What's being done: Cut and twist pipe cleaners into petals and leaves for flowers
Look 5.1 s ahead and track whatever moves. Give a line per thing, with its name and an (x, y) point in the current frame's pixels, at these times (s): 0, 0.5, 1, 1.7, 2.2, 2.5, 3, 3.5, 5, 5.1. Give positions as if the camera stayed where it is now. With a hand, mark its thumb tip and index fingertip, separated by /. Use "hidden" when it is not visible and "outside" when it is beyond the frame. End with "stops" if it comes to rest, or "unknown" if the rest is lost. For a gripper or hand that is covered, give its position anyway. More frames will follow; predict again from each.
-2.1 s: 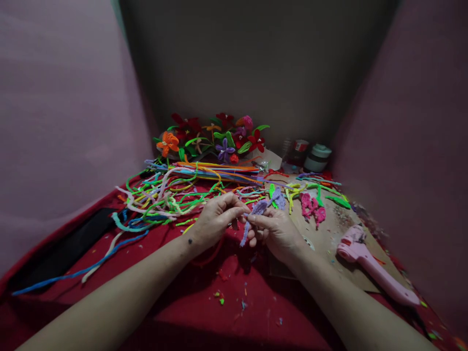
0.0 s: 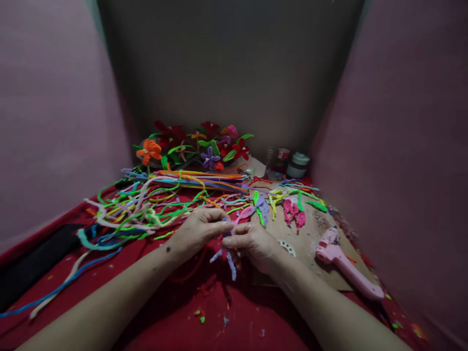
purple pipe cleaner petal: (227, 234) (236, 219) (244, 212) (241, 216) (242, 216) (244, 218) (243, 216) (248, 217) (262, 200) (263, 200)
left hand: (235, 225)/(232, 233) (227, 208)/(225, 218) (237, 221)/(233, 225) (232, 225)/(235, 225) (235, 223)/(228, 234) (233, 228)/(230, 233) (236, 225)/(235, 240) (239, 231)/(232, 244) (255, 209)/(252, 211) (255, 208)/(252, 210)
right hand: (223, 243)/(231, 247) (231, 225)/(238, 235) (239, 216)/(242, 223) (236, 220)/(241, 226) (236, 221)/(236, 226) (237, 225)/(241, 231) (238, 222)/(240, 228) (239, 216)/(244, 229) (213, 256)/(221, 269) (213, 256)/(221, 268)

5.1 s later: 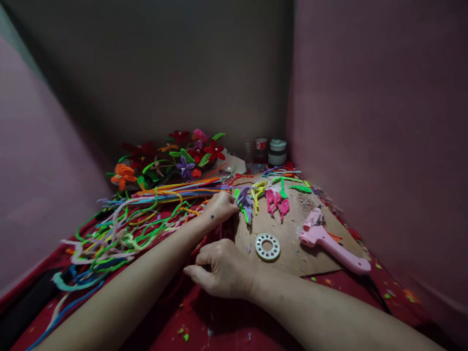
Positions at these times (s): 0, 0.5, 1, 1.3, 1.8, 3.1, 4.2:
short purple pipe cleaner: hidden hidden hidden hidden (100, 208) (190, 216) (200, 231)
left hand: (235, 209)/(232, 212) (240, 215)/(228, 221) (200, 227)/(206, 230) (140, 210)/(147, 208) (135, 213)/(135, 214) (175, 211)/(174, 211) (179, 210)/(176, 210)
right hand: (186, 273)/(199, 283) (187, 273)/(203, 283) (189, 275)/(209, 284) (188, 275)/(211, 282) (188, 275)/(211, 282) (201, 228)/(198, 224) (213, 220)/(211, 215)

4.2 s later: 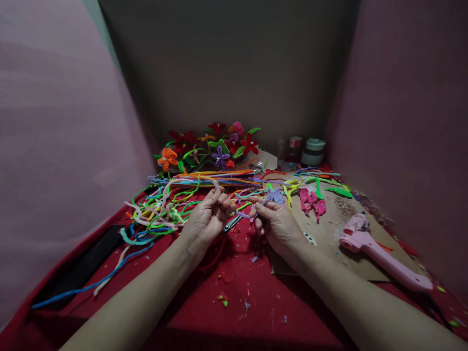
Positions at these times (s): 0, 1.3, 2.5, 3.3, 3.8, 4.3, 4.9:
short purple pipe cleaner: (240, 213) (235, 207) (239, 201) (237, 200) (236, 204) (233, 209) (244, 218)
left hand: (222, 191)/(221, 190) (230, 195)/(228, 198) (245, 214)/(246, 219) (246, 212)/(246, 215) (242, 208)/(237, 216) (235, 201)/(233, 206) (231, 199)/(239, 204)
right hand: (255, 204)/(250, 200) (240, 220)/(245, 225) (240, 225)/(247, 228) (243, 219)/(249, 220) (239, 226)/(246, 226) (239, 227)/(245, 233) (253, 209)/(257, 206)

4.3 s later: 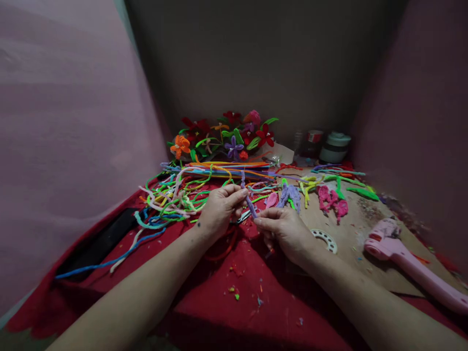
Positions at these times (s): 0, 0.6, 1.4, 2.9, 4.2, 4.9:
short purple pipe cleaner: (249, 201) (261, 212) (252, 227) (269, 209) (256, 222) (239, 242)
red and yellow handled scissors: (229, 236) (229, 236) (229, 236) (225, 246) hidden (217, 234)
left hand: (252, 192)/(249, 198) (248, 190)/(256, 196) (213, 239)/(214, 241) (224, 262)/(219, 267) unknown
right hand: (254, 220)/(259, 227) (271, 203)/(275, 201) (263, 213)/(262, 211) (263, 212)/(264, 211) (250, 222)/(259, 232) (245, 229)/(248, 233)

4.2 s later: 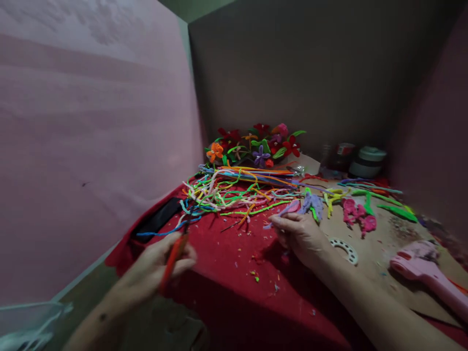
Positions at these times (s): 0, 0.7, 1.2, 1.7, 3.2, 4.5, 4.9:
short purple pipe cleaner: (278, 217) (262, 232) hidden hidden hidden hidden hidden
long purple pipe cleaner: hidden hidden hidden hidden hidden (281, 178) (295, 200)
red and yellow handled scissors: hidden (244, 223) (173, 187) (192, 177) (249, 230) stops
right hand: (273, 217)/(280, 226) (268, 222)/(270, 227) (271, 220)/(274, 227) (271, 218)/(274, 225) (253, 195)/(254, 205) (298, 162)/(299, 161) (331, 175)/(336, 175)

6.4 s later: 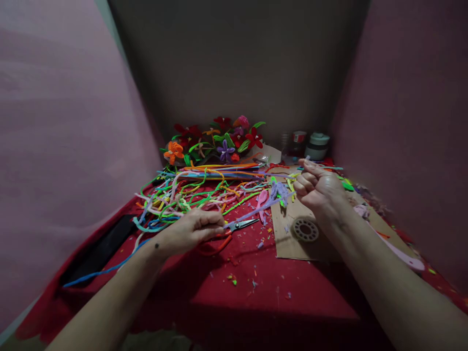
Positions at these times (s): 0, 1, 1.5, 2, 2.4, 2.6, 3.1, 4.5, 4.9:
long purple pipe cleaner: (264, 206) (246, 221) (252, 205) (232, 215) (191, 258) (222, 299) (249, 194) (249, 184) (241, 191)
red and yellow handled scissors: (226, 232) (226, 232) (226, 232) (199, 254) (172, 291) (142, 343) (193, 221) (188, 216) (188, 216)
left hand: (226, 230)/(220, 238) (223, 223)/(226, 230) (211, 233)/(213, 232) (189, 275)/(196, 269) (174, 309)/(172, 303) (151, 348)/outside (190, 232)/(187, 231) (245, 183)/(247, 183) (248, 189)/(247, 195)
right hand: (302, 165)/(308, 166) (256, 224)/(241, 223) (256, 207)/(254, 213) (235, 216)/(237, 228) (195, 264)/(189, 277) (185, 302)/(179, 312) (247, 161)/(245, 165) (248, 188)/(246, 192) (244, 199)/(245, 211)

